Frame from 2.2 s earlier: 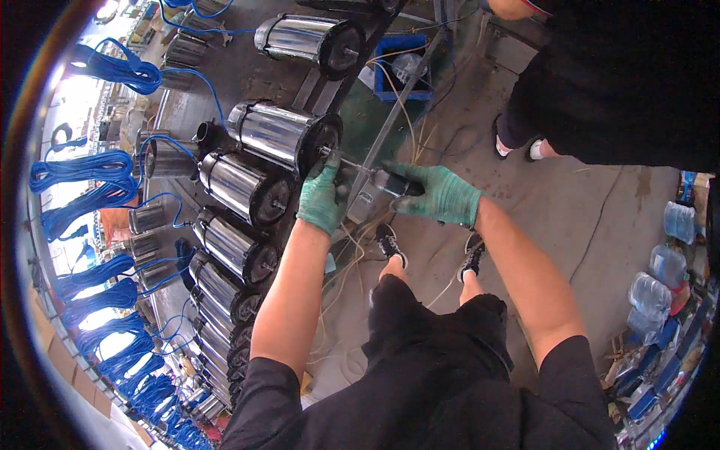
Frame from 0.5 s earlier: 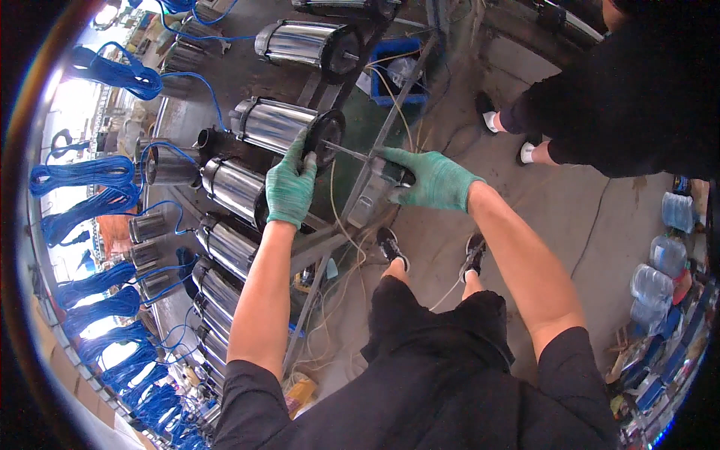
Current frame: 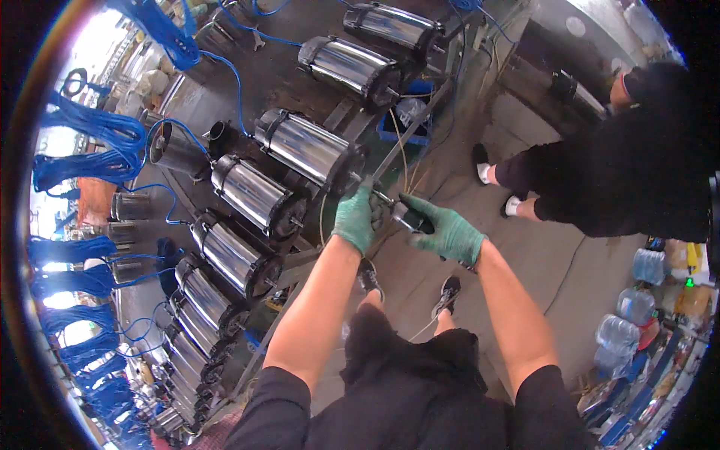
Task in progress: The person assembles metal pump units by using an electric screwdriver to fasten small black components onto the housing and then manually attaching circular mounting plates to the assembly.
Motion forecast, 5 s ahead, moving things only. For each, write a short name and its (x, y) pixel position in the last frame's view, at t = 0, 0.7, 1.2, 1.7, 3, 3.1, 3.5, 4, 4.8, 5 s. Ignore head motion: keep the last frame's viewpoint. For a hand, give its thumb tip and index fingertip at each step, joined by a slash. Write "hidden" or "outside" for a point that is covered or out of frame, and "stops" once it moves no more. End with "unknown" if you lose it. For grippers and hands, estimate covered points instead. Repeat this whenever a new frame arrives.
black electric screwdriver: (408, 216) (401, 267) (386, 327) (373, 397) outside outside outside outside stops
left hand: (372, 178)/(378, 190) (294, 354)/(313, 351) outside (506, 440)/(505, 440) (532, 446)/(533, 441) (530, 435)/(531, 432) (518, 426)/(521, 424) outside outside outside
right hand: (416, 242)/(411, 196) (413, 293)/(392, 265) (407, 335)/(377, 333) (393, 395)/(371, 404) outside outside outside outside outside outside

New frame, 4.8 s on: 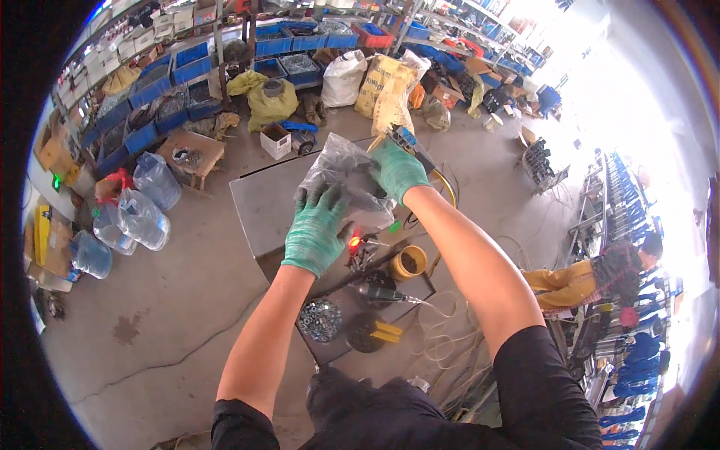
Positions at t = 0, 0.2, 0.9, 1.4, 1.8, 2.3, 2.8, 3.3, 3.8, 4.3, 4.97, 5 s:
bunch of thin black O-rings: hidden hidden hidden hidden hidden hidden (386, 148) (407, 141) (468, 246) (516, 341) (538, 396) (541, 393)
right hand: (375, 170)/(375, 160) (376, 171)/(377, 163) (369, 149)/(376, 145) (381, 169)/(389, 164) (376, 152)/(383, 151) (369, 160)/(370, 147) (391, 137)/(387, 127) (423, 126)/(419, 120) (484, 246)/(471, 232) (489, 384)/(490, 380) (537, 399)/(538, 397) (540, 398)/(541, 396)

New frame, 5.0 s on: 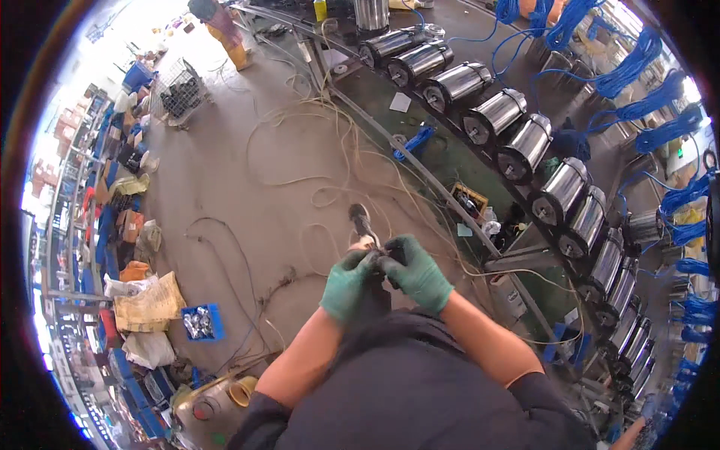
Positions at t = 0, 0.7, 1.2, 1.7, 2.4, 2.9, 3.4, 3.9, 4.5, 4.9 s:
bunch of thin black O-rings: (379, 254) (333, 85) (335, 70) (351, 65) hidden hidden hidden hidden hidden hidden
thin black O-ring: hidden hidden (324, 46) (347, 52) (362, 61) (371, 64) (374, 65) stops
left hand: (373, 257)/(380, 251) (294, 81)/(300, 82) (317, 33)/(317, 41) (342, 51)/(342, 54) (364, 55)/(368, 51) (365, 52)/(377, 52) (369, 53)/(384, 63) (372, 57)/(390, 70) stops
right hand: (386, 261)/(388, 248) (352, 79)/(354, 77) (343, 64)/(339, 68) (359, 65)/(351, 69) (372, 75)/(374, 80) (380, 77)/(380, 81) (378, 76)/(382, 80) (373, 81)/(378, 84) (390, 90)/(395, 95) (379, 80)/(384, 84)

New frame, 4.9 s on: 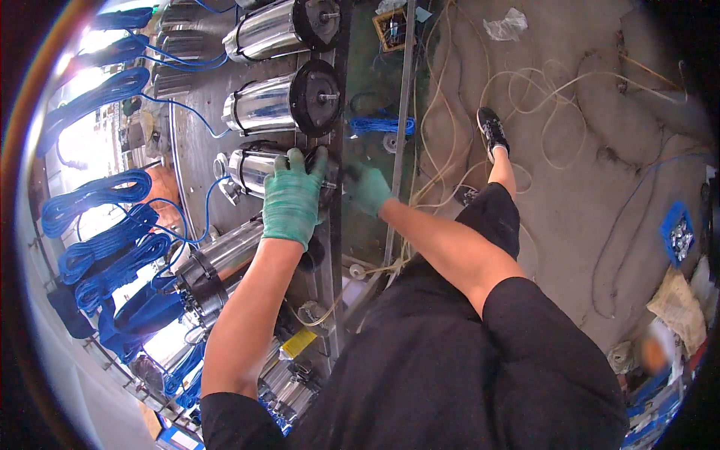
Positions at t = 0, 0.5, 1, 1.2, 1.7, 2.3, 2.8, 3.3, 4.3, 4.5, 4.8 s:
bunch of thin black O-rings: hidden hidden hidden hidden (379, 163) (368, 166) (404, 114) hidden hidden hidden hidden
thin black O-ring: hidden hidden hidden hidden hidden hidden (348, 118) (325, 113) (327, 98) stops
left hand: (313, 207)/(322, 149) (318, 217)/(318, 151) (317, 217)/(319, 148) (315, 210)/(312, 151) (347, 178)/(368, 171) (340, 158)/(356, 151) (298, 137)/(310, 135) (289, 129)/(299, 128) (300, 125)/(288, 111) (296, 128)/(305, 83) (299, 132)/(314, 75)
right hand: (346, 177)/(345, 168) (342, 167)/(341, 164) (335, 201)/(337, 198) (351, 190)/(348, 192) (380, 217)/(366, 221) (391, 168)/(366, 163) (426, 83)/(413, 73) (380, 112)/(367, 125) (350, 89)/(350, 100) (349, 86)/(348, 102) (339, 95)/(344, 105)

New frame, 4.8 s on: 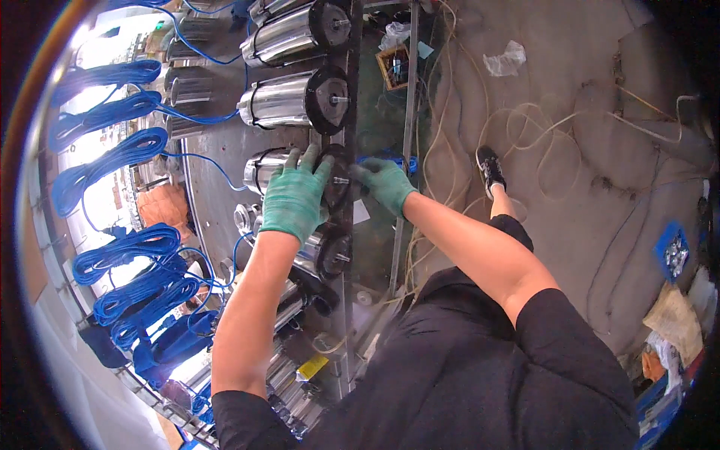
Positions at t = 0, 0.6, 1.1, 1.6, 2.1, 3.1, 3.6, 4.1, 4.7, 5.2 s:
bunch of thin black O-rings: hidden hidden hidden hidden hidden hidden hidden (394, 222) (398, 182) hidden
left hand: (318, 208)/(328, 157) (321, 210)/(326, 150) (328, 207)/(336, 147) (326, 207)/(336, 148) (327, 206)/(337, 146) (324, 204)/(337, 145) (325, 204)/(324, 149) (370, 230)/(390, 220) (364, 176)/(375, 168) (332, 132)/(336, 131)
right hand: (350, 168)/(354, 173) (349, 159)/(351, 162) (352, 173)/(352, 169) (353, 161)/(356, 155) (351, 179)/(354, 176) (336, 209)/(341, 191) (370, 174)/(366, 173) (392, 256)/(380, 255) (431, 168)/(412, 167) (417, 101)/(405, 115)

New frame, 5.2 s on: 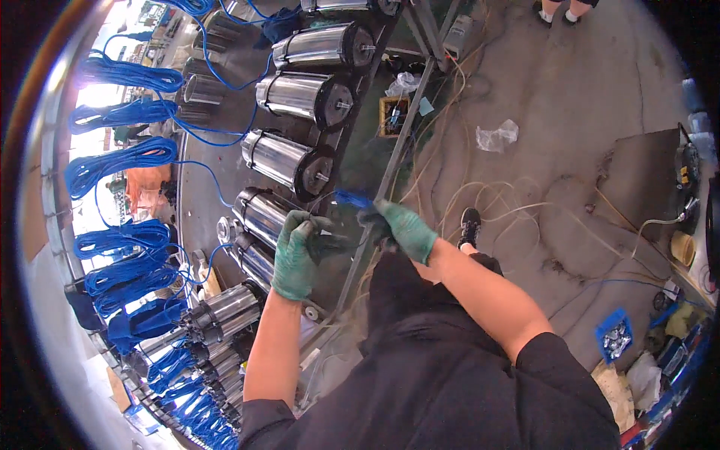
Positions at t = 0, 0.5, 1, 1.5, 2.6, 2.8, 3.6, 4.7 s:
thin black O-ring: (340, 216) (326, 192) (325, 182) (325, 175) (323, 179) (322, 179) (323, 175) hidden
left hand: (307, 224)/(311, 220) (299, 192)/(294, 193) (302, 194)/(293, 190) (298, 196)/(317, 153) (304, 191)/(330, 151) (303, 194)/(329, 150) (325, 180)/(326, 166) (349, 153)/(357, 155)
right hand: (381, 202)/(370, 209) (359, 175)/(357, 179) (347, 170)/(348, 171) (339, 171)/(340, 177) (338, 172)/(342, 168) (336, 169)/(340, 166) (352, 195)/(348, 194) (467, 147)/(457, 136)

